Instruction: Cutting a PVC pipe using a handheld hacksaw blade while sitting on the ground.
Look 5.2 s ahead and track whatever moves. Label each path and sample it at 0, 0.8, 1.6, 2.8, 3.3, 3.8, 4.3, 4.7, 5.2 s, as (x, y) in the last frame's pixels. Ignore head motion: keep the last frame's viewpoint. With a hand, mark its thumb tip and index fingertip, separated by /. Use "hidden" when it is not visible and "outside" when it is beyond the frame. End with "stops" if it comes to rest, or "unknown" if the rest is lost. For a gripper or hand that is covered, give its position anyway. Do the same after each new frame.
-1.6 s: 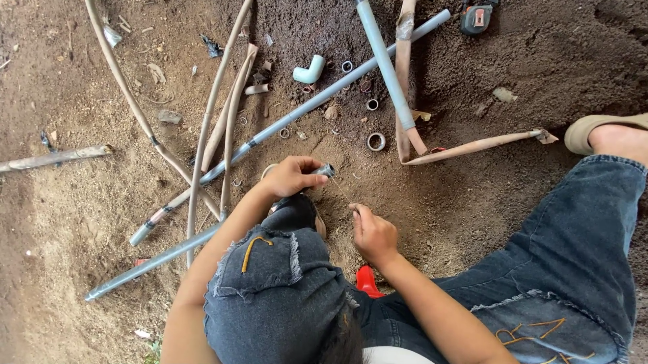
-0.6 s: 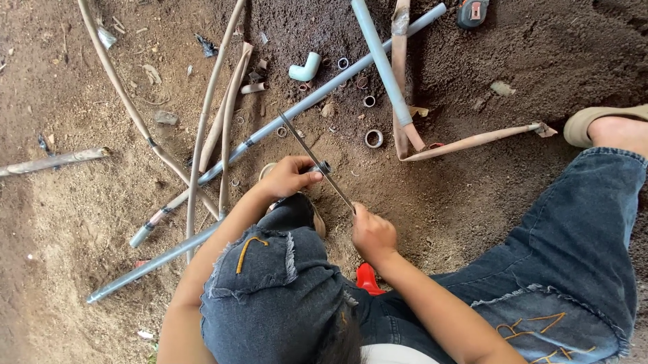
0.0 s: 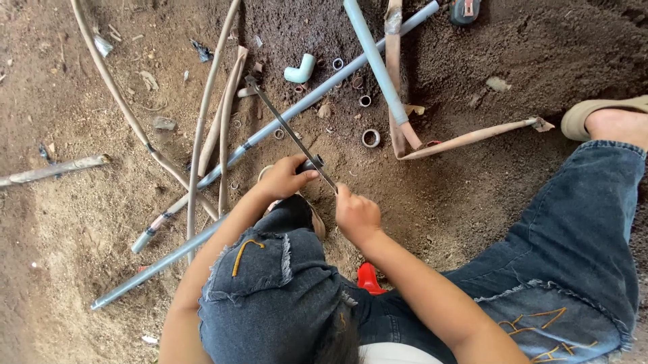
blue-grey PVC pipe: (199, 240) (198, 243) (193, 251) (197, 237) (197, 239) (199, 239) (178, 255) (193, 250) (203, 242)
hacksaw blade: (297, 141) (299, 129) (315, 150) (328, 168) (333, 178) (306, 147) (295, 131) (326, 171) (335, 184)
left hand: (317, 178)/(312, 173) (320, 177)/(311, 166) (326, 182)/(317, 178) (315, 167)/(311, 162) (311, 163)/(307, 159) (310, 164)/(303, 162) (312, 167)/(305, 166) (313, 169)/(306, 167) (309, 166)/(304, 159)
right hand: (339, 196)/(339, 184) (341, 191)/(337, 182) (343, 200)/(348, 196) (357, 215)/(362, 215) (360, 221)/(365, 218) (343, 196)/(346, 191) (337, 186)/(336, 182) (360, 212)/(359, 207) (372, 225)/(370, 219)

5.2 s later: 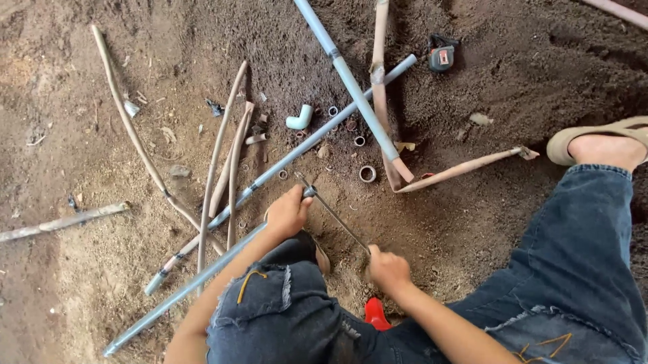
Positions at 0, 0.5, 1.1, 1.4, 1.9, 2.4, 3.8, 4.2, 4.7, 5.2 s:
blue-grey PVC pipe: (208, 273) (204, 280) (203, 273) (203, 277) (202, 269) (204, 269) (205, 273) (208, 266) (203, 268) (194, 281)
hacksaw blade: (334, 214) (327, 206) (319, 193) (311, 184) (330, 206) (318, 193) (301, 179) (331, 206) (316, 191) (286, 153)
right hand: (372, 253)/(370, 247) (362, 246)/(361, 239) (352, 238)/(356, 236) (345, 227)/(347, 221) (365, 245)/(363, 237) (356, 232)/(354, 227) (341, 219)/(338, 211) (368, 241)/(363, 231) (356, 228)/(353, 221) (332, 207)/(330, 201)

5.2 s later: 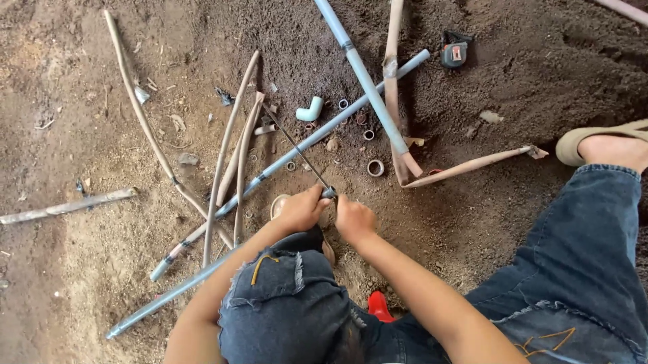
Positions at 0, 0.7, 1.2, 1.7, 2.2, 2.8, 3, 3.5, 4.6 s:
blue-grey PVC pipe: (206, 273) (203, 277) (213, 269) (213, 263) (194, 281) (199, 281) (211, 270) (198, 275) (212, 270)
hacksaw blade: (301, 153) (296, 157) (336, 204) (338, 206) (301, 160) (306, 163) (311, 175) (302, 159) (308, 169)
right hand: (343, 208)/(341, 202) (338, 208)/(336, 201) (371, 238)/(365, 228) (374, 243)/(370, 233) (342, 212)/(339, 203) (351, 213)/(346, 205) (354, 221)/(350, 212) (345, 213)/(340, 202) (351, 222)/(348, 212)

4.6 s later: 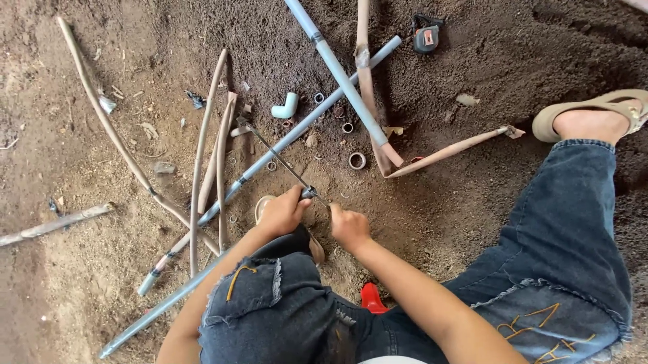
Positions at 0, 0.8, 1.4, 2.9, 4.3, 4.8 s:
blue-grey PVC pipe: (197, 280) (186, 287) (188, 291) (199, 268) (185, 292) (185, 288)
hacksaw blade: (288, 167) (276, 156) (284, 166) (334, 202) (326, 127) (316, 129)
left hand: (307, 203)/(302, 192) (309, 203)/(302, 198) (311, 205)/(306, 202) (294, 186)/(291, 176) (311, 201)/(316, 190) (316, 213)/(315, 190)
right hand: (336, 216)/(332, 206) (326, 204)/(320, 193) (336, 211)/(330, 202) (382, 236)/(374, 223) (329, 206)/(326, 201) (322, 205)/(322, 200)

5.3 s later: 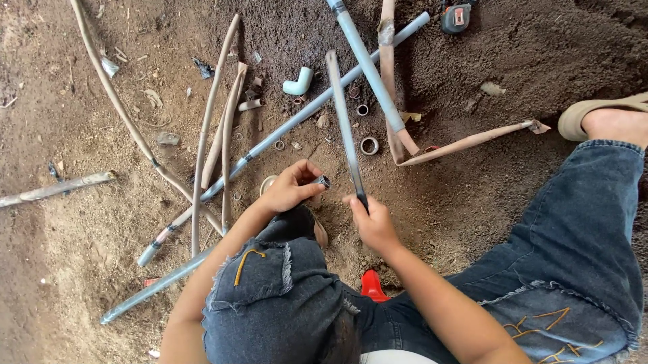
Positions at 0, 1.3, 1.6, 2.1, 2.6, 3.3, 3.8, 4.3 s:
blue-grey PVC pipe: (195, 262) (202, 256) (201, 257) (202, 252) stops
hacksaw blade: (345, 129) (328, 160) (328, 158) (328, 160) (325, 175) (315, 171) (316, 171) (294, 139)
left hand: (325, 192)/(322, 177) (320, 185)/(321, 177) (316, 185)/(320, 174) (318, 187)/(310, 169) (319, 184)/(309, 169) (319, 186)/(309, 172) stops
right hand: (350, 201)/(344, 202) (352, 222)/(341, 231) (351, 222)/(340, 229) (350, 220)/(343, 221) (350, 217)/(350, 213) (351, 217)/(355, 212) (354, 218)/(357, 212) (342, 196)/(339, 187)

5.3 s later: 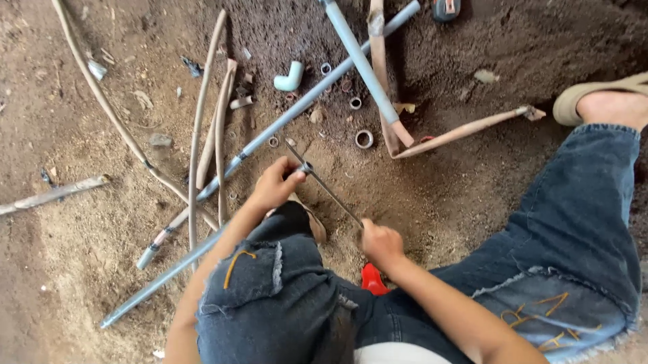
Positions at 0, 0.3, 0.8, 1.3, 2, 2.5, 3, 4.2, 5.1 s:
blue-grey PVC pipe: (198, 252) (178, 277) (185, 267) (192, 251) (201, 249) (194, 258) (190, 267) stops
hacksaw blade: (325, 186) (279, 134) (302, 153) (317, 177) (318, 176) (275, 127) (291, 144) (287, 138) (297, 152)
right hand: (364, 228)/(363, 220) (327, 191)/(326, 187) (343, 205)/(342, 199) (359, 224)/(357, 219) (356, 227)/(358, 213) (328, 186)/(326, 179) (341, 197)/(342, 194) (336, 193)/(337, 189) (331, 193)/(334, 195)

